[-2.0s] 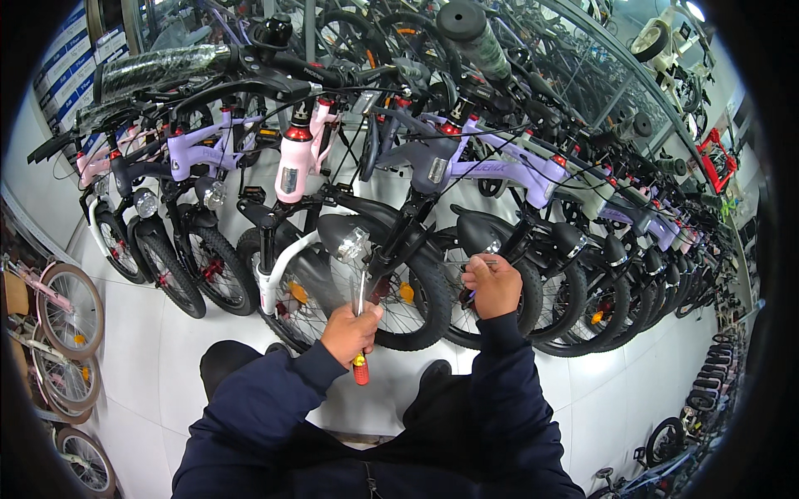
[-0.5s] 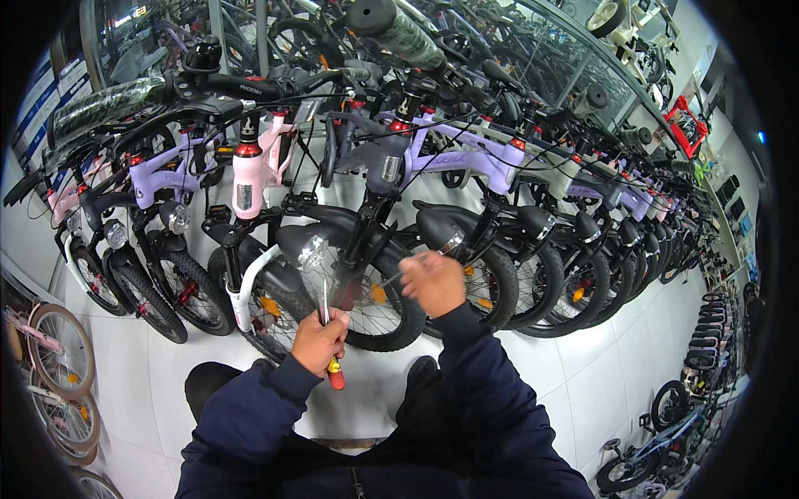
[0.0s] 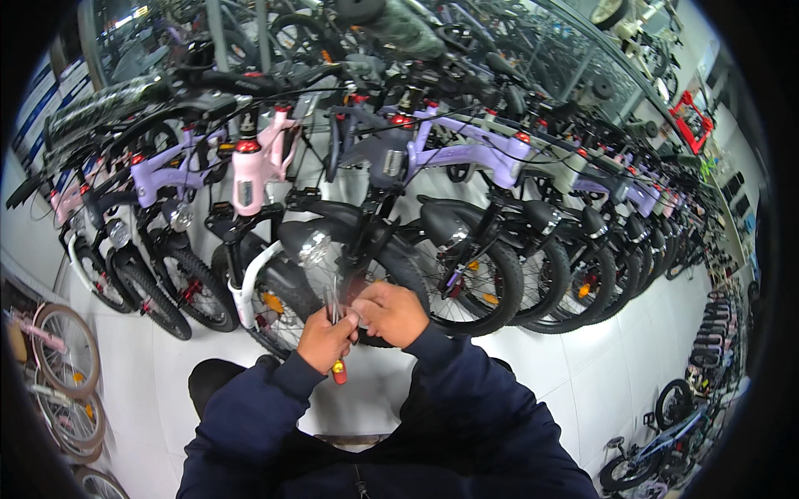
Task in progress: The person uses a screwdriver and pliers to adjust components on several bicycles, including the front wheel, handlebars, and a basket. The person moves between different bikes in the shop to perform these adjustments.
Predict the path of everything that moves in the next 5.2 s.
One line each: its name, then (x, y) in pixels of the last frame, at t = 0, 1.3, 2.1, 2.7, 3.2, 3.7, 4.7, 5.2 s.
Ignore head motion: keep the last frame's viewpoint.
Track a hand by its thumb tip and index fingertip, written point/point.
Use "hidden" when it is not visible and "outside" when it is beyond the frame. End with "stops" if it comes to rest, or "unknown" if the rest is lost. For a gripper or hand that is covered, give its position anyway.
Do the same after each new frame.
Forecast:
bunch of tools with red-handled screwdriver and wrench: (337, 347) (295, 317) (288, 307) (292, 310) stops
yellow T-handle hex wrench: (338, 366) (384, 313) (540, 267) (539, 256) (533, 255) (523, 252) (514, 255) (516, 253)
left hand: (354, 317)/(355, 322) (278, 275)/(289, 282) (267, 259)/(277, 265) (274, 262)/(281, 268) (276, 264)/(282, 269) (278, 264)/(283, 271) stops
right hand: (359, 304)/(363, 310) (397, 289)/(390, 301) (559, 256)/(549, 262) (555, 247)/(544, 254) (548, 244)/(539, 253) (513, 247)/(519, 254) (521, 247)/(518, 247) (517, 243)/(516, 243)

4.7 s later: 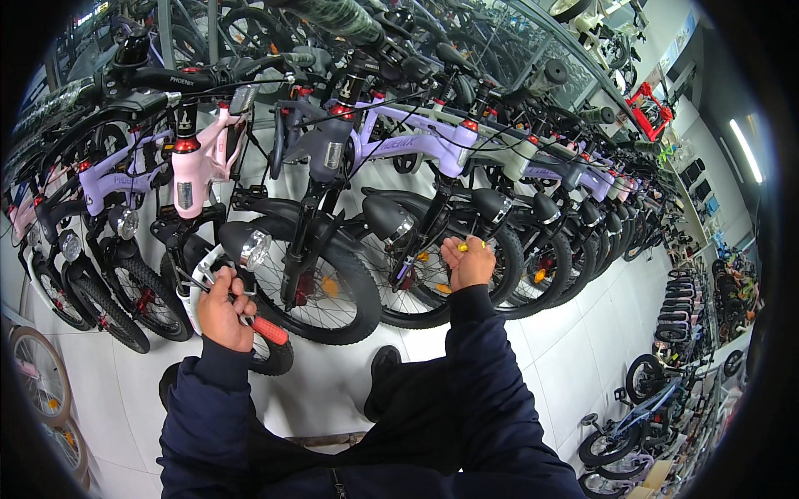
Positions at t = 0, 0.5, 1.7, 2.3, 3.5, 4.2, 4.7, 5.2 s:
yellow T-handle hex wrench: (464, 245) (467, 242) (465, 244) (458, 241) (389, 262) stops
left hand: (223, 269)/(229, 274) (226, 270)/(233, 275) (228, 272)/(235, 274) (229, 271)/(233, 276) (236, 274)/(241, 280) stops
right hand: (472, 236)/(468, 236) (467, 232)/(466, 232) (476, 234)/(462, 238) (468, 231)/(454, 234) (380, 263)/(379, 262) (384, 262)/(383, 262) (385, 262)/(384, 259) (387, 259)/(390, 257)

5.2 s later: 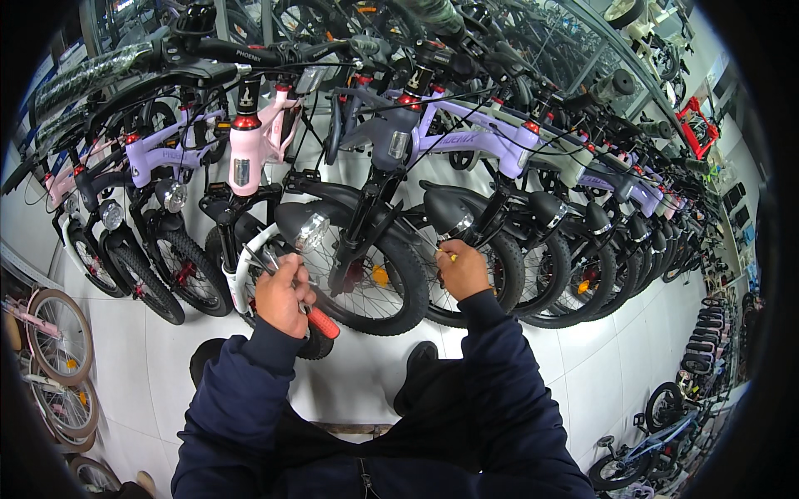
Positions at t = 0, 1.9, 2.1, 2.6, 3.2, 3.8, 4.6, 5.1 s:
yellow T-handle hex wrench: (447, 254) (415, 268) (415, 268) (407, 269) (409, 259) (386, 265) (398, 253) (402, 264)
right hand: (441, 254)/(443, 252) (399, 280)/(400, 272) (400, 281)/(401, 273) (394, 282)/(401, 274) (395, 258)/(398, 262) (387, 266)/(391, 258) (389, 271)/(386, 255) (407, 257)/(404, 247)

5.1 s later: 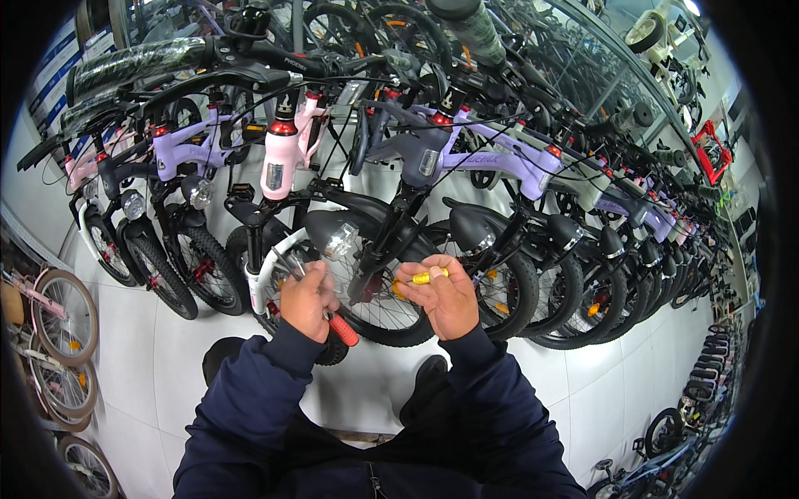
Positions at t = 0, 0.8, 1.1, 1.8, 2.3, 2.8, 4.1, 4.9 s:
bunch of tools with red-handled screwdriver and wrench: (321, 308) (318, 308) (322, 308) (365, 341) (390, 312) (407, 322) (478, 343) outside
yellow T-handle hex wrench: (424, 277) (449, 265) (447, 277) (411, 332) (429, 315) (436, 339) (516, 346) (552, 172)
left hand: (319, 265)/(324, 269) (317, 265)/(319, 269) (323, 266)/(327, 273) (377, 296)/(387, 300) (413, 269)/(415, 280) (431, 303)/(430, 313) (504, 305)/(503, 314) outside
right hand: (430, 271)/(427, 261) (435, 265)/(442, 273) (438, 269)/(432, 271) (409, 343)/(407, 321) (393, 395)/(403, 380) (392, 434)/(402, 432) (510, 356)/(514, 336) (554, 183)/(545, 173)

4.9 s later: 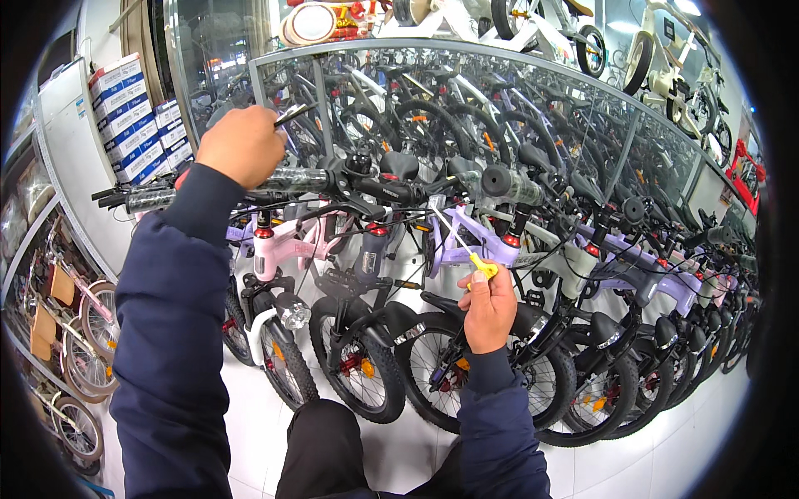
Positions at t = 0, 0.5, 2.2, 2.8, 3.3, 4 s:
bunch of tools with red-handled screwdriver and wrench: (265, 127) (275, 131) (277, 126) stops
yellow T-handle hex wrench: (481, 263) (469, 232) (476, 211) (475, 205) (483, 239) (472, 251)
left hand: (287, 131)/(267, 133) (288, 143)/(275, 147) (291, 141)/(280, 143) stops
right hand: (480, 274)/(476, 264) (474, 239)/(467, 238) (488, 211)/(485, 220) (488, 197)/(479, 210) (498, 232)/(483, 242) (485, 246)/(473, 256)

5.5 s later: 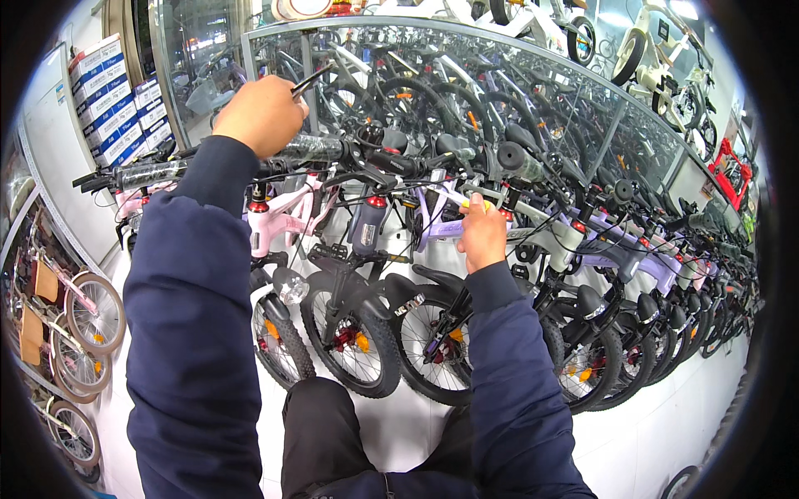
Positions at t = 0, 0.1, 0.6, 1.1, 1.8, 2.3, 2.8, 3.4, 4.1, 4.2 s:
bunch of tools with red-handled screwdriver and wrench: (287, 95) (290, 95) (296, 95) (268, 82) (351, 387) (355, 393) (312, 368) (231, 144) (268, 135) (273, 134)
yellow T-handle hex wrench: (467, 203) (467, 206) (471, 238) (475, 286) (389, 370) (386, 372) (327, 349) hidden hidden hidden
small metal Allen key: hidden hidden hidden hidden hidden hidden (394, 349) (373, 152) (384, 149) (394, 153)
left hand: (299, 106)/(287, 112) (302, 107)/(289, 112) (298, 109)/(290, 116) (287, 69)/(277, 77) (358, 347)/(377, 350) (349, 351)/(357, 353) (292, 320)/(302, 323) (249, 123)/(253, 142) (294, 131)/(273, 153) (294, 131)/(272, 152)
right hand: (476, 194)/(462, 209) (475, 198)/(462, 211) (482, 237)/(469, 237) (491, 284)/(474, 276) (386, 383)/(392, 364) (384, 393)/(392, 370) (438, 358)/(423, 348) (381, 150)/(389, 154) (396, 162)/(413, 169) (413, 179)/(429, 187)

